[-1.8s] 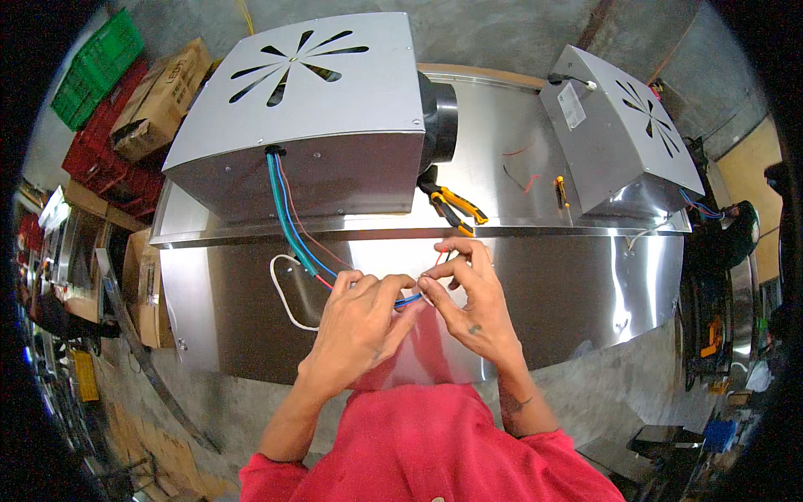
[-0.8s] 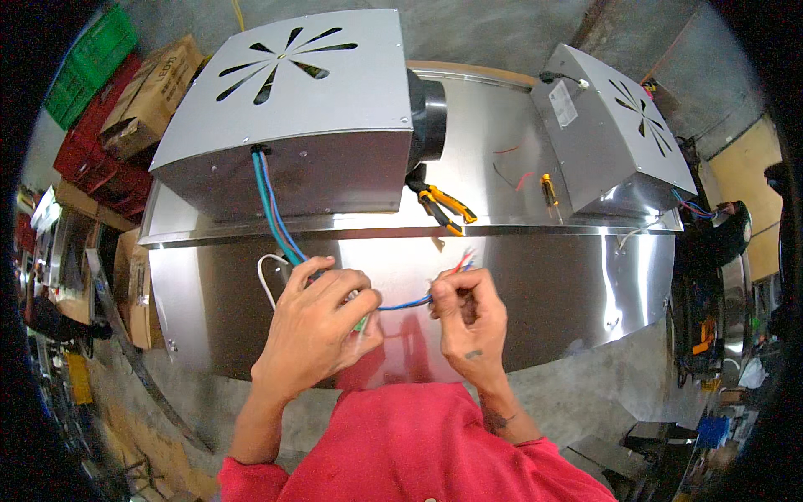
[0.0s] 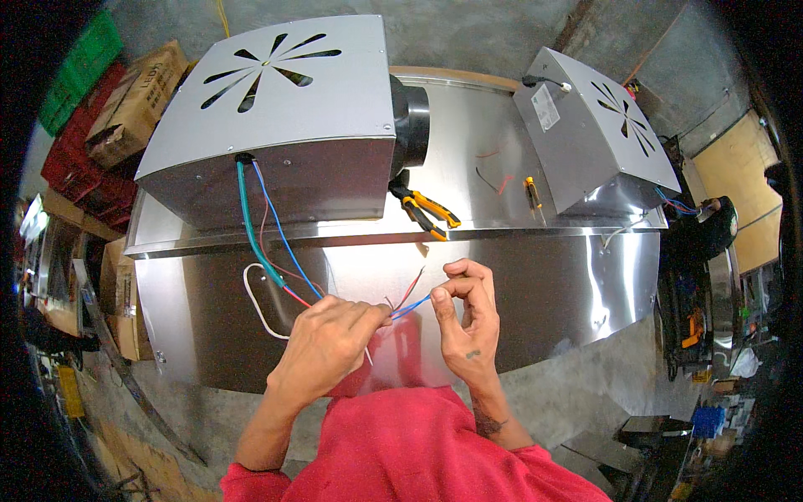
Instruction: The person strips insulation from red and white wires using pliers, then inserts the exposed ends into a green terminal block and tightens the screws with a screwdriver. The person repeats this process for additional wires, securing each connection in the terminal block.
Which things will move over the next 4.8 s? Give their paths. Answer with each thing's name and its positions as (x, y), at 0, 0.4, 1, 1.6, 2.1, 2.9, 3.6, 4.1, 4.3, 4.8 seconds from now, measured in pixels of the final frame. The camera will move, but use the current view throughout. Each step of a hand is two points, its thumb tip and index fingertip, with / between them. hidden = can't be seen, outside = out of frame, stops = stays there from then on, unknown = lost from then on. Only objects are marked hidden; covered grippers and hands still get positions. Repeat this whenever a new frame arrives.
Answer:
bundle of colored wires: (320, 299) (300, 299) (312, 295) (299, 321) (291, 323) (279, 323) stops
yellow and black pliers: (420, 207) (420, 207) (445, 220) (419, 258) (413, 285) (383, 328) stops
left hand: (371, 333)/(383, 312) (364, 310)/(364, 299) (359, 298)/(367, 291) (366, 322)/(367, 311) (356, 319)/(356, 310) stops
right hand: (434, 293)/(440, 295) (441, 214)/(446, 205) (439, 232)/(438, 232) (413, 273)/(413, 264) (408, 303)/(395, 290) (384, 347)/(372, 331) (384, 347)/(382, 313) stops

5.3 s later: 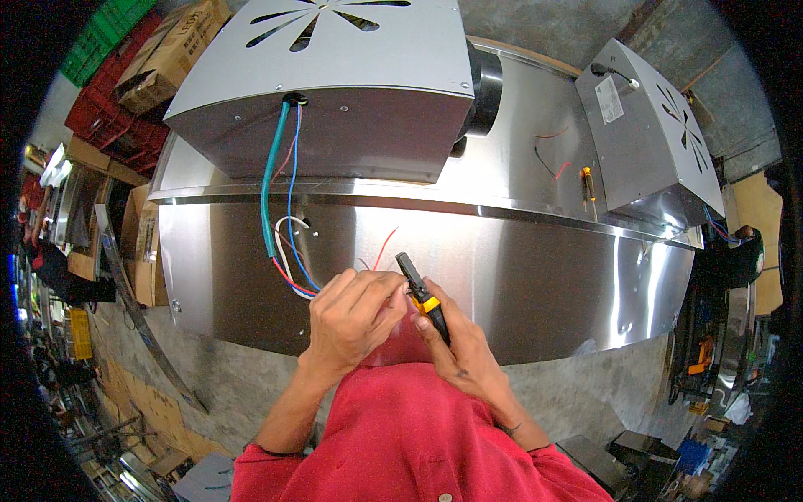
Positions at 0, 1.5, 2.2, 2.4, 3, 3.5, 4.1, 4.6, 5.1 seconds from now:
bundle of colored wires: (307, 289) (332, 272) (334, 260) (330, 259) (340, 255) (332, 262) (340, 239) (342, 255) (331, 250)
yellow and black pliers: (425, 301) (448, 280) (441, 273) (439, 276) (448, 274) (421, 281) (450, 265) (448, 275) (449, 278)
left hand: (397, 290)/(397, 283) (409, 272)/(403, 275) (430, 271)/(414, 263) (435, 277)/(408, 267) (426, 270)/(407, 275) (399, 270)/(371, 294) (418, 238)/(378, 265) (422, 250)/(423, 249) (427, 260)/(421, 260)
right hand: (422, 323)/(428, 282) (445, 298)/(449, 257) (433, 294)/(440, 251) (429, 300)/(431, 265) (441, 296)/(441, 252) (421, 307)/(428, 252) (445, 280)/(460, 239) (448, 295)/(460, 251) (446, 302)/(464, 253)

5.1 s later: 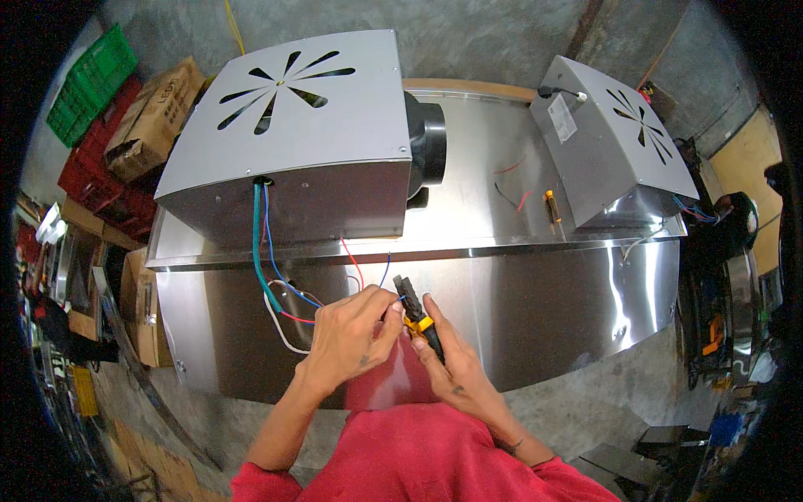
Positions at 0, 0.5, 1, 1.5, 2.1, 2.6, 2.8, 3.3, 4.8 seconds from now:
bundle of colored wires: (311, 309) (308, 315) (312, 310) (323, 307) (328, 309) (329, 306) (330, 303) (328, 294) (371, 291)
yellow and black pliers: (419, 321) (419, 322) (417, 322) (419, 324) (420, 321) (412, 320) (420, 311) (482, 212) (487, 227)
left hand: (396, 308)/(391, 309) (396, 313)/(386, 313) (396, 312)/(388, 310) (400, 312)/(390, 313) (406, 320)/(392, 312) (404, 315)/(392, 325) (412, 300)/(375, 325) (372, 275)/(380, 294) (366, 256)/(387, 259)
right hand: (419, 342)/(431, 297) (416, 344)/(429, 297) (412, 344)/(423, 302) (412, 343)/(422, 305) (412, 341)/(421, 299) (410, 341)/(417, 296) (413, 329)/(430, 292) (480, 234)/(494, 209) (418, 266)/(410, 252)

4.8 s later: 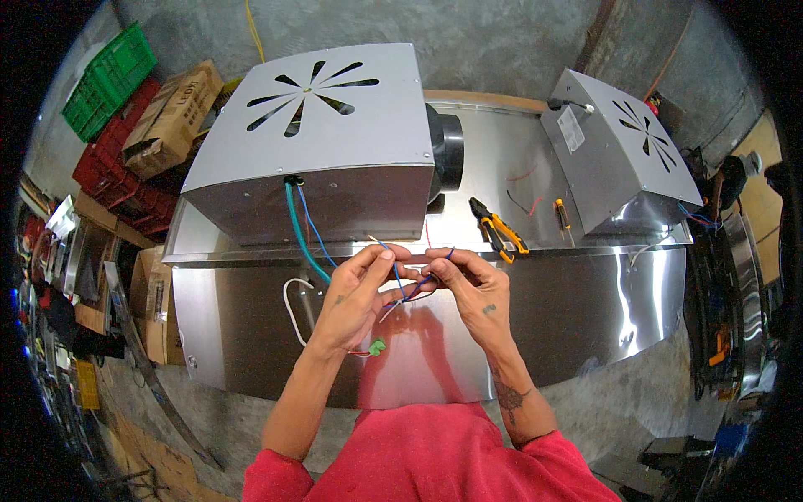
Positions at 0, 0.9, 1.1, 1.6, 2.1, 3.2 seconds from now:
bundle of colored wires: (391, 286) (344, 281) (341, 284) (350, 284) (325, 297) (322, 298)
left hand: (388, 253)/(407, 257) (393, 267)/(395, 257) (396, 268)/(398, 257) (397, 279)/(406, 265) (376, 299)/(377, 284) (375, 299)/(384, 287)
right hand: (437, 264)/(428, 251) (407, 275)/(411, 274) (403, 278)/(407, 273) (419, 279)/(418, 273) (396, 305)/(397, 297) (386, 294)/(377, 281)

